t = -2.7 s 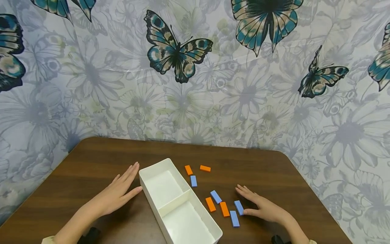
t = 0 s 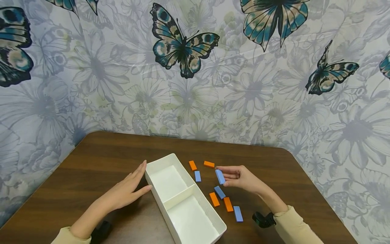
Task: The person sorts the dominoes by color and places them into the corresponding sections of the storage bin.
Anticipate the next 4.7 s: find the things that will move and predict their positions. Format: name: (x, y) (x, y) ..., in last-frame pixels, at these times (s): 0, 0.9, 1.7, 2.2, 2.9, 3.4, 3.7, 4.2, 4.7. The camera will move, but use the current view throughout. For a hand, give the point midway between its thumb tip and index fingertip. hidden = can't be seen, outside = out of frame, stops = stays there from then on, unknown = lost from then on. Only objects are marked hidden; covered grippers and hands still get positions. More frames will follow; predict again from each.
blue domino: (220, 177) (164, 174) (155, 171) (154, 182) hidden hidden hidden (154, 180) (154, 181)
right hand: (220, 177) (162, 175) (154, 172) (152, 183) (149, 183) (148, 182) (149, 181) (152, 178) (153, 177)

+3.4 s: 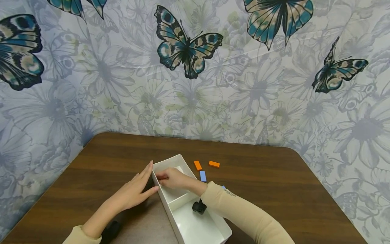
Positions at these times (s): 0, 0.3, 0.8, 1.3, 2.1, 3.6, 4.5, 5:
right hand: (154, 181) (155, 181) (158, 178) (158, 177) (167, 166) (208, 156) (241, 193) (243, 209)

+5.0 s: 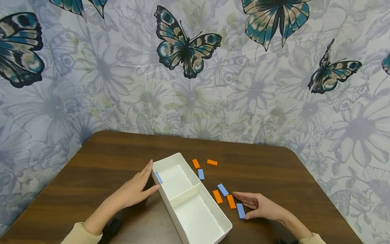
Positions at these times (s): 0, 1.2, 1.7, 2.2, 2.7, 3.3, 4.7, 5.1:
blue domino: (241, 211) (238, 206) (237, 200) (220, 176) (201, 160) (172, 148) (166, 176) (165, 178)
right hand: (240, 206) (236, 203) (237, 198) (219, 174) (200, 158) (172, 147) (162, 175) (162, 178)

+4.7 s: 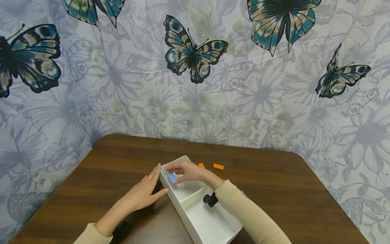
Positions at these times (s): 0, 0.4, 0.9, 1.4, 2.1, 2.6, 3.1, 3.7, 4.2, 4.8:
right hand: (169, 177) (169, 180) (169, 184) (169, 184) (169, 182) (173, 183) (171, 181) (171, 179) (171, 170) (183, 160)

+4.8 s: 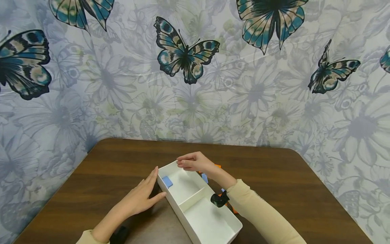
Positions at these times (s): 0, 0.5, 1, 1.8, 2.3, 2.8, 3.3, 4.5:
blue domino: hidden (226, 193) (226, 193) (226, 193) (226, 193) (225, 191) (220, 184) (186, 168)
right hand: (178, 162) (202, 153) (215, 168) (228, 191) (226, 193) (225, 191) (221, 185) (187, 168)

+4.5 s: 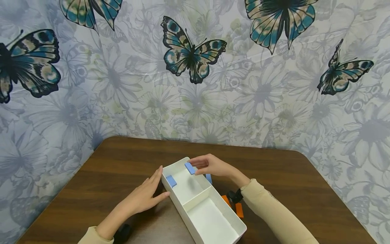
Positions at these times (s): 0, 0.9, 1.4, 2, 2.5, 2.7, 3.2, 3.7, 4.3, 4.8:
blue domino: (190, 168) (179, 170) (177, 177) stops
right hand: (191, 168) (179, 171) (178, 179) (180, 182) (179, 181) (179, 181) (175, 175) (193, 158) (210, 176) (207, 178)

